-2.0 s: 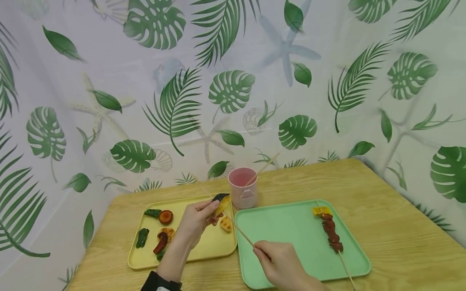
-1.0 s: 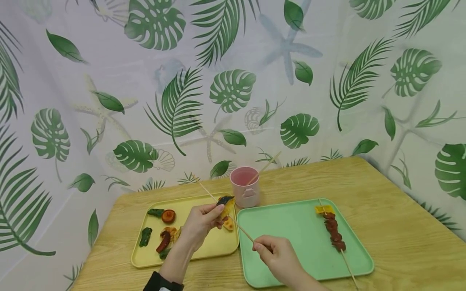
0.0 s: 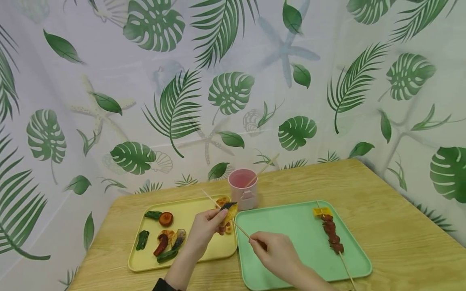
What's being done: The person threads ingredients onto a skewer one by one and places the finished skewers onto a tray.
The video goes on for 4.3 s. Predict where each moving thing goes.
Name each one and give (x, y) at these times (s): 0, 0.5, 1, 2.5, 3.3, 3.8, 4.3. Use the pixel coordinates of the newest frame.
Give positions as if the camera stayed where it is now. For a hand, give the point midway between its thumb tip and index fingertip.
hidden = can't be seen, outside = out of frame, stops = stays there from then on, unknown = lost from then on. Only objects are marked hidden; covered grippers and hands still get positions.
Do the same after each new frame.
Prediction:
wooden skewer: (237, 226) (253, 210) (268, 214) (265, 227) (272, 244) (269, 245) (264, 245)
yellow pumpkin slice with dark rind: (229, 210) (248, 200) (260, 202) (259, 218) (264, 238) (263, 241) (263, 244)
pale lotus root slice: (227, 228) (227, 228) (226, 225) (223, 222) (212, 218) (210, 217) (209, 222)
left hand: (236, 209) (233, 207) (237, 218) (234, 214) (223, 210) (222, 209) (221, 215)
right hand: (253, 234) (265, 225) (280, 226) (280, 239) (295, 248) stops

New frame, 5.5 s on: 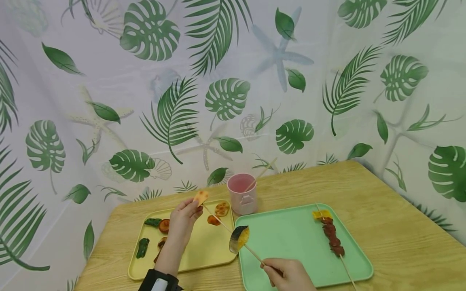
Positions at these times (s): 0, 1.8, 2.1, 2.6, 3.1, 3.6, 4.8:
right hand: (265, 256) (257, 262) (258, 261) (258, 260) (258, 260) (264, 254) (258, 254)

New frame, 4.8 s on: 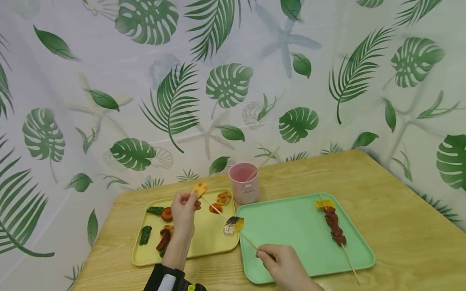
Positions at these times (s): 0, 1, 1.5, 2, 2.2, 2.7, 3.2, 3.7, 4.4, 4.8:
right hand: (260, 244) (253, 245) (251, 249) (251, 247) (254, 250) (256, 246) (257, 244) (253, 240) (260, 237) (258, 245)

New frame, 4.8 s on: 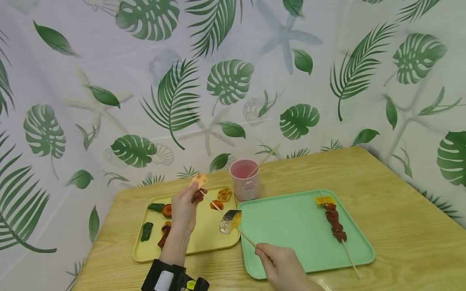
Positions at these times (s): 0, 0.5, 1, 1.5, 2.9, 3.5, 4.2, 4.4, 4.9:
pale lotus root slice: (199, 180) (206, 183) (208, 187) (210, 189) (213, 192) (216, 192) stops
left hand: (209, 182) (216, 186) (219, 188) (222, 191) (222, 185) (226, 184) (228, 184) (228, 183) (229, 188)
right hand: (259, 242) (261, 241) (261, 238) (261, 238) (257, 233) (259, 236) stops

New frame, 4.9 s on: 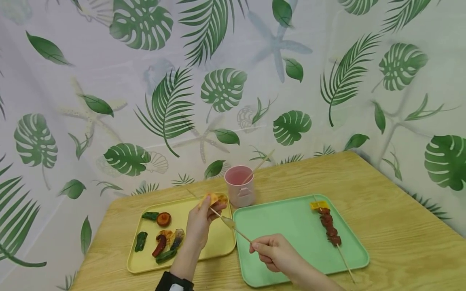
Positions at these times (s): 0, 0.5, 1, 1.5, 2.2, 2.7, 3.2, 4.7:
wooden skewer: (229, 225) (233, 226) (255, 224) (262, 228) (258, 243) (262, 241) (256, 249) (252, 239)
yellow pumpkin slice with dark rind: (229, 222) (230, 223) (252, 220) (258, 224) (255, 240) (259, 239) (252, 246) (249, 236)
pale lotus root slice: (213, 199) (213, 203) (235, 201) (242, 205) (234, 222) (238, 221) (232, 230) (225, 223)
left hand: (224, 194) (221, 197) (213, 213) (225, 210) (224, 212) (219, 217) (217, 216) (215, 207)
right hand: (256, 240) (258, 238) (275, 237) (281, 239) (281, 252) (284, 253) (279, 258) (278, 253)

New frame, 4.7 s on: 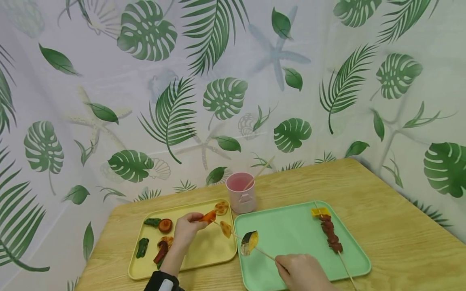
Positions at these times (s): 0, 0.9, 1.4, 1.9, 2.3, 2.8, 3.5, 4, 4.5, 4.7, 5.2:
wooden skewer: (253, 245) (251, 243) (246, 240) (244, 237) (244, 236) (256, 241) (299, 235) (312, 232) stops
yellow pumpkin slice with dark rind: (250, 242) (247, 240) (242, 237) (241, 235) (241, 234) (252, 237) (295, 230) (309, 227) stops
pale lotus root slice: (226, 229) (224, 226) (222, 225) (220, 222) (219, 220) (230, 219) (277, 210) (296, 208) stops
orange carrot slice: (208, 217) (211, 214) (212, 214) (213, 213) (213, 212) (223, 209) (272, 202) (294, 201) stops
left hand: (216, 213) (219, 211) (219, 211) (219, 210) (219, 210) (229, 206) (229, 213) (227, 215) (225, 219) stops
right hand: (279, 259) (278, 256) (274, 252) (273, 249) (269, 246) (278, 257) (313, 251) (319, 247) (319, 246) (320, 248) (323, 251)

